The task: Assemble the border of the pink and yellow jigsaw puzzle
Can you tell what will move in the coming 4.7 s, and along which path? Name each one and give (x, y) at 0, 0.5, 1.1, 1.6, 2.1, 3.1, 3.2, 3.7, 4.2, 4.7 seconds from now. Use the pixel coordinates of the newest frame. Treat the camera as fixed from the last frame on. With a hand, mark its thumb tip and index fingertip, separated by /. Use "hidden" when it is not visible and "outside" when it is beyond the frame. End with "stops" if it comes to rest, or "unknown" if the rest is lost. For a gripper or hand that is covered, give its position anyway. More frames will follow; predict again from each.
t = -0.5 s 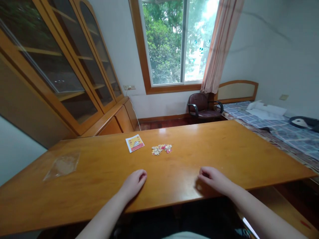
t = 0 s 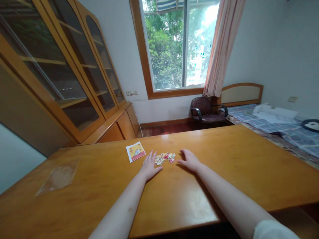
pile of jigsaw pieces: (164, 159) (171, 158) (170, 161) stops
left hand: (161, 167)/(156, 153) (171, 162)/(169, 151) (160, 154)/(157, 146) unknown
right hand: (177, 162)/(178, 152) (175, 159)/(175, 153) (179, 153)/(182, 143) (180, 152)/(182, 144) unknown

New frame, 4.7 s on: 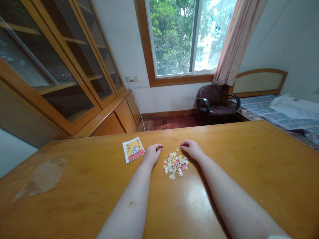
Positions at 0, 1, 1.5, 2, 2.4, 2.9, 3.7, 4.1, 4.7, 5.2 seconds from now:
yellow jigsaw piece: (178, 149) (177, 144) (174, 144) (172, 146) (165, 146) hidden hidden hidden hidden hidden
left hand: (162, 149)/(164, 147) (161, 151)/(166, 150) (166, 154)/(167, 146) (169, 156)/(171, 147) (163, 151)/(165, 146) (169, 156)/(172, 154) (170, 156)/(172, 153) (169, 156)/(171, 154) (170, 157)/(173, 151) (170, 157)/(171, 150)
right hand: (181, 147)/(181, 147) (180, 147)/(178, 146) (177, 148)/(177, 142) (177, 148)/(174, 145) (182, 148)/(178, 148) (179, 150)/(176, 149) (175, 154)/(174, 153) (177, 150)/(177, 151) (181, 150)/(177, 153) (179, 152)/(174, 152)

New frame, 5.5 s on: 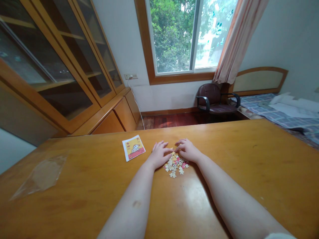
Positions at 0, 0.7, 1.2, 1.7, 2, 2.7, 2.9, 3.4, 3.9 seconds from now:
yellow jigsaw piece: (172, 149) (166, 145) hidden hidden hidden hidden hidden hidden hidden
pink and cream jigsaw piece: hidden hidden hidden (174, 154) (174, 152) (177, 148) (177, 148) (179, 145) (179, 145)
left hand: (171, 155)/(173, 152) (169, 153)/(170, 147) (166, 151)/(168, 147) (171, 155)/(173, 153) (170, 154)/(172, 152) (170, 155)/(173, 154) (170, 154)/(172, 152) (169, 153)/(170, 152) (170, 153)/(168, 151)
right hand: (180, 151)/(175, 153) (175, 154)/(171, 148) (180, 147)/(177, 146) (175, 156)/(174, 153) (176, 153)/(175, 151) (180, 146)/(178, 146) (179, 147)/(178, 147) (182, 144)/(180, 144) (179, 146)/(180, 146)

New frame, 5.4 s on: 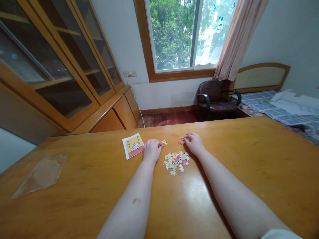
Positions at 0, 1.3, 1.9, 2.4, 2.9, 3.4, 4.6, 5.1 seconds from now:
left hand: (162, 146)/(162, 146) (170, 155)/(171, 154) (170, 155)/(170, 152) (164, 150)/(170, 150) (164, 150)/(169, 152) (166, 153)/(172, 154) (169, 153)/(174, 150) (166, 149)/(169, 145)
right hand: (185, 139)/(184, 139) (185, 138)/(184, 139) (185, 139)/(183, 140) (179, 147)/(175, 149) (174, 154)/(170, 150) (177, 145)/(175, 145) (177, 145)/(173, 148) (178, 144)/(178, 152)

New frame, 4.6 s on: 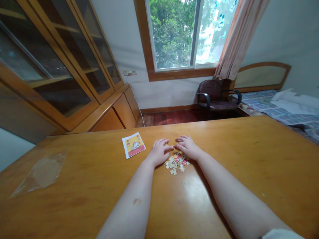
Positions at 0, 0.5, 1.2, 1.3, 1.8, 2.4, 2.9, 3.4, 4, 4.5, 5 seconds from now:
left hand: (169, 152)/(174, 149) (166, 148)/(169, 145) (167, 149)/(170, 146) (167, 148)/(170, 146) (162, 148)/(166, 147) (147, 141)/(148, 141) (154, 141)/(155, 140) stops
right hand: (177, 145)/(174, 147) (178, 143)/(179, 152) (179, 141)/(179, 149) (181, 139)/(180, 146) (188, 142)/(190, 144) (190, 156)/(185, 153) (189, 155)/(185, 152) (189, 156)/(188, 155) (189, 152)/(188, 152) stops

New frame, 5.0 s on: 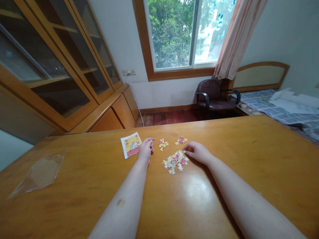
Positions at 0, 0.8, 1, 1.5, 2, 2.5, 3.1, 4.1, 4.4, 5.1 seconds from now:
left hand: (153, 140)/(154, 140) (153, 140)/(154, 139) (153, 140)/(154, 140) (153, 140)/(154, 140) (153, 140)/(154, 140) (153, 140)/(154, 140) (153, 140)/(154, 140) (167, 150)/(170, 149) (171, 154)/(177, 149) (170, 155)/(176, 151)
right hand: (187, 152)/(185, 151) (186, 154)/(185, 152) (186, 154)/(184, 151) (185, 152)/(185, 151) (186, 150)/(187, 152) (189, 145)/(193, 150) (193, 148)/(194, 150) (187, 150)/(182, 151) (179, 156)/(176, 149) (183, 149)/(181, 150)

